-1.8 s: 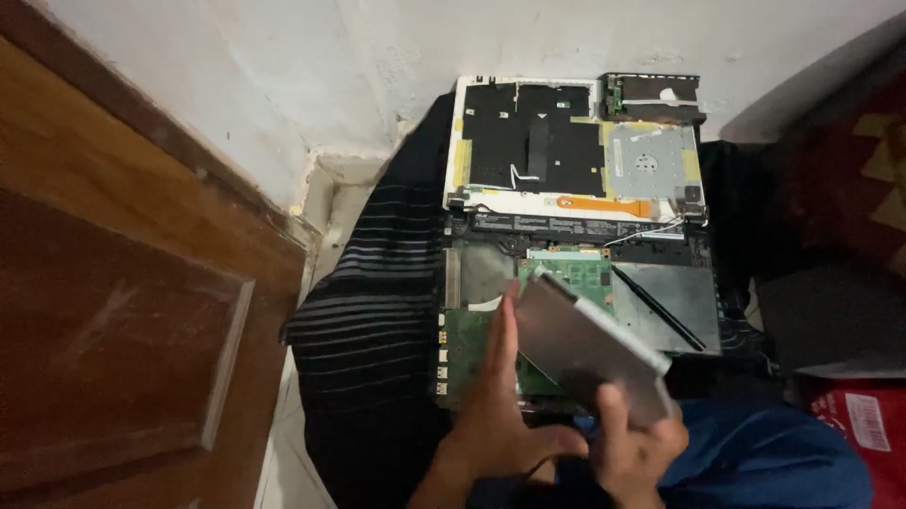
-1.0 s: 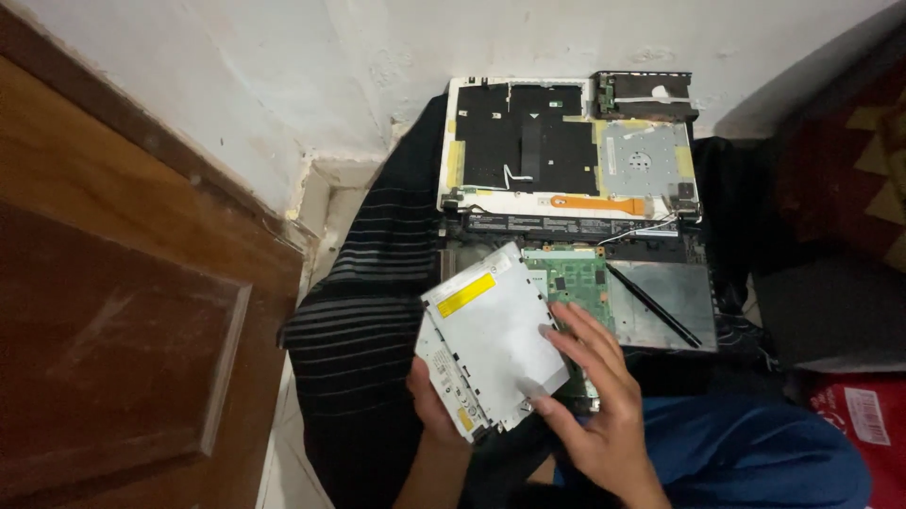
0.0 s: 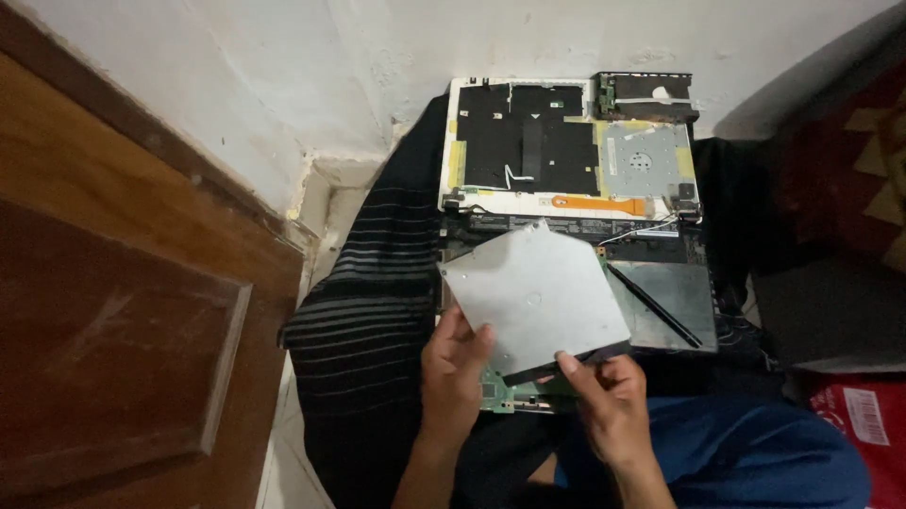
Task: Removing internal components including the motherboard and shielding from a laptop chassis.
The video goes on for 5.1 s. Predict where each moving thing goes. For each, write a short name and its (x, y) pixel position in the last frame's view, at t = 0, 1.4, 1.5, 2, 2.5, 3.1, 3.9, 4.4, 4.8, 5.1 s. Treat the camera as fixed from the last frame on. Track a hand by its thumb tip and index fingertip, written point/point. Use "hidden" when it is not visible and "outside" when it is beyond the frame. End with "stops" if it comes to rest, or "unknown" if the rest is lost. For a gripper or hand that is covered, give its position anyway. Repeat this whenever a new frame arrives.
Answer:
silver optical disc drive: (535, 300) (456, 359) (453, 361) (415, 355) (402, 351) (443, 358) (482, 375) (465, 364) (526, 353) (552, 316)
left hand: (493, 329)/(489, 294) (424, 391)/(446, 292) (426, 392)/(448, 296) (400, 381)/(429, 301) (396, 378)/(429, 308) (442, 378)/(471, 320) (472, 396)/(501, 347) (460, 379)/(492, 340) (491, 348)/(488, 313) (520, 359)/(533, 334)
right hand: (561, 357)/(558, 354) (513, 399)/(509, 421) (511, 400)/(511, 426) (516, 405)/(531, 438) (541, 403)/(562, 430) (530, 399)/(530, 431) (528, 411)/(533, 430) (629, 351)/(590, 322) (580, 352)/(570, 348) (609, 333)/(597, 321)

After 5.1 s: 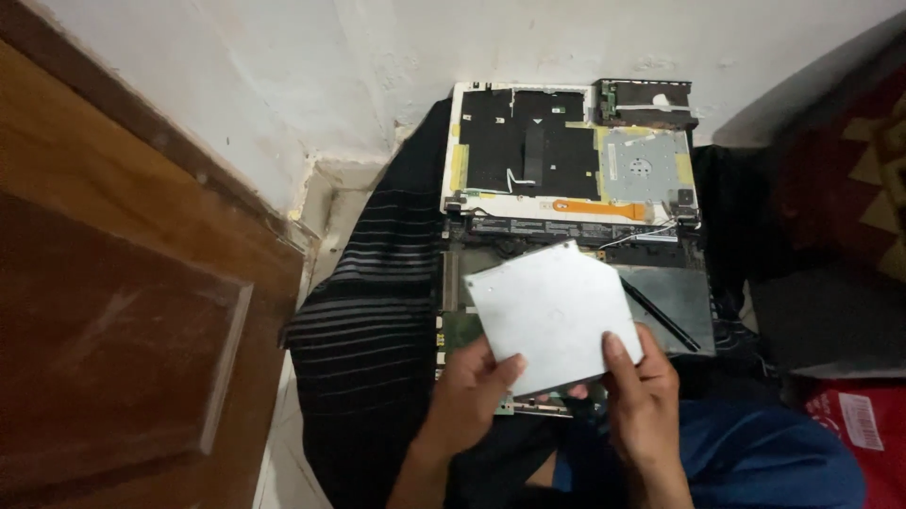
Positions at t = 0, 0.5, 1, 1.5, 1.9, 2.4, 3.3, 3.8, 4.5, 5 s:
silver optical disc drive: (553, 320) (446, 311) (479, 280) (592, 165) (621, 150) stops
thin black screwdriver: (657, 312) (657, 312) (657, 312) (657, 312) (657, 312) (657, 312) (631, 299) (672, 281) (740, 250) (756, 243)
left hand: (523, 361)/(535, 338) (394, 305)/(413, 321) (416, 273)/(441, 272) (555, 157)/(556, 182) (596, 140)/(592, 157) (606, 174)/(591, 163) (406, 249)/(407, 238) (407, 253)/(410, 241) (563, 386)/(580, 398) unknown
right hand: (611, 337)/(599, 326) (665, 337)/(639, 334) (638, 341)/(616, 331) (669, 338)/(645, 330) (680, 337)/(661, 335) (672, 341)/(658, 329) (640, 317)/(657, 318) (729, 259)/(733, 246) (775, 231)/(754, 239) (793, 224)/(771, 236)

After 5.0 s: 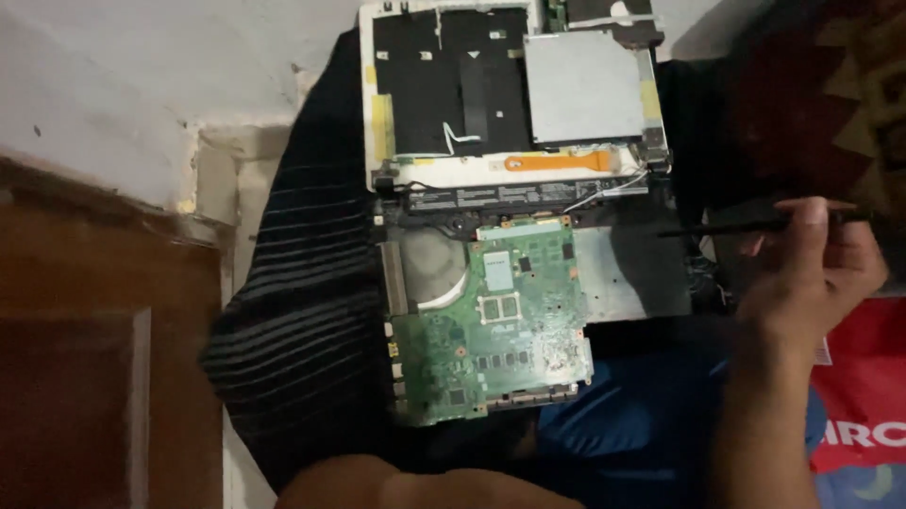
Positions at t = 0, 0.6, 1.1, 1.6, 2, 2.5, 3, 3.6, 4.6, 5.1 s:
thin black screwdriver: (764, 226) (713, 242) (601, 273) (602, 272) (659, 267) (696, 248) (648, 254) stops
green laptop motherboard: (498, 327) (498, 327) (498, 327) (498, 327) (498, 327) (498, 327) (498, 327) (498, 327) (506, 342) (517, 339)
right hand: (812, 203)/(781, 215) (750, 220)/(735, 239) (622, 266)/(617, 263) (623, 266)/(619, 265) (703, 246)/(687, 254) (723, 231)/(722, 241) (665, 268)/(668, 253) (599, 315)/(614, 284) (578, 295)/(578, 302) (589, 277)/(586, 287)

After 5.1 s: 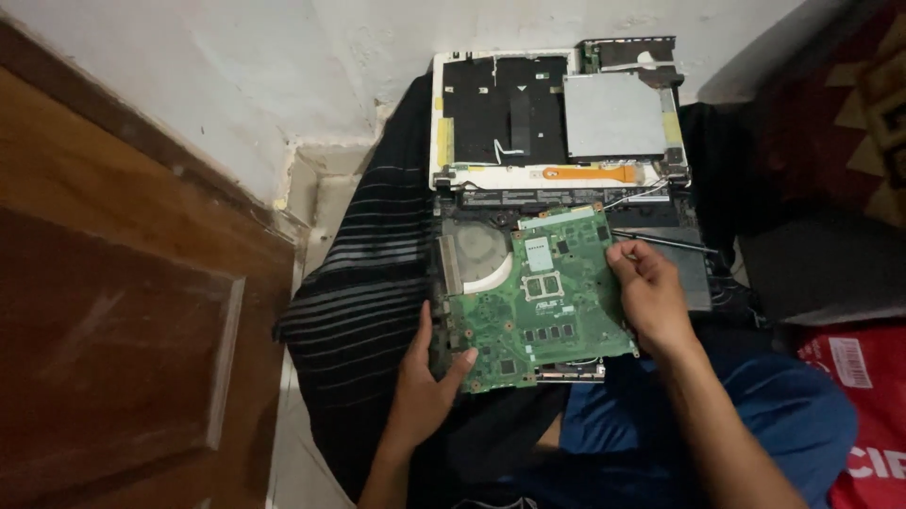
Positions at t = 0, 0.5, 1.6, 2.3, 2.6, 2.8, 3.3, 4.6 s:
green laptop motherboard: (544, 305) (534, 309) (523, 316) (528, 314) (530, 313) (529, 314) (534, 303) (541, 146)
left hand: (471, 351)/(422, 302) (432, 317)/(397, 272) (529, 207)/(537, 220) (525, 210)/(528, 222) (526, 209)/(531, 217) (527, 211)/(531, 216) (404, 271)/(450, 237) (488, 206)/(479, 199)
right hand: (609, 253)/(606, 260) (603, 261)/(600, 270) (602, 269)/(599, 282) (606, 266)/(602, 278) (608, 267)/(600, 278) (607, 267)/(599, 279) (615, 262)/(603, 245) (628, 136)/(620, 176)

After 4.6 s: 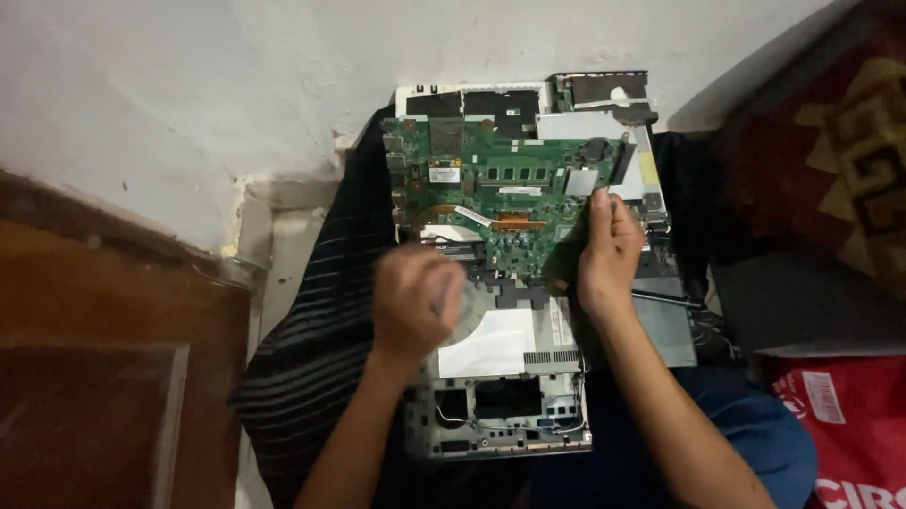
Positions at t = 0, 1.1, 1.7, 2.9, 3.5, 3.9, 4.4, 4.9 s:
left hand: (459, 270)/(449, 265) (476, 271)/(482, 274) (470, 279)/(488, 268) (461, 277)/(482, 274) (461, 278)/(481, 277) (468, 271)/(478, 278) (481, 269)/(485, 267) (475, 265)/(474, 276)
right hand: (605, 193)/(598, 235) (614, 207)/(598, 238) (614, 215)/(600, 244) (616, 206)/(600, 241) (616, 205)/(598, 239) (619, 209)/(602, 238) (625, 214)/(605, 242) (618, 222)/(601, 249)

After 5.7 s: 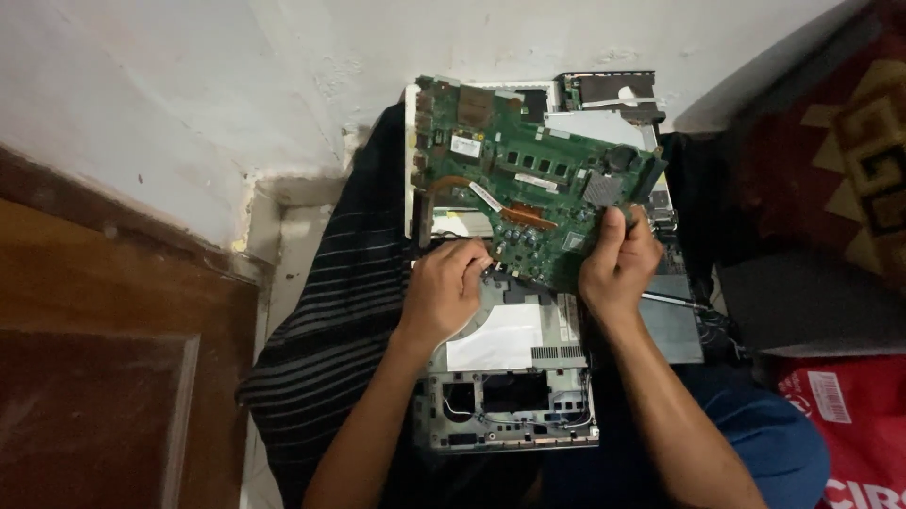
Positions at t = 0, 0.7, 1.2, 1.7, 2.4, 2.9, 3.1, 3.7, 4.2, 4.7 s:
green laptop motherboard: (531, 185) (551, 177) (587, 161) (615, 155) (563, 212) (536, 322) (537, 319) (564, 239) (517, 310) (496, 277)
left hand: (486, 256)/(485, 267) (490, 265)/(489, 267) (502, 277)/(504, 266) (513, 272)/(508, 276) (438, 265)/(446, 260) (419, 266)/(416, 256) (413, 259)/(419, 254) (448, 283)/(433, 273) (378, 251)/(426, 244) (407, 253)/(412, 227)
right hand: (626, 213)/(610, 243) (650, 210)/(631, 236) (675, 209)/(648, 232) (704, 209)/(674, 227) (660, 241)/(647, 258) (644, 329)/(627, 294) (641, 327)/(621, 292) (642, 280)/(660, 289) (624, 340)/(618, 320) (606, 289)/(601, 238)

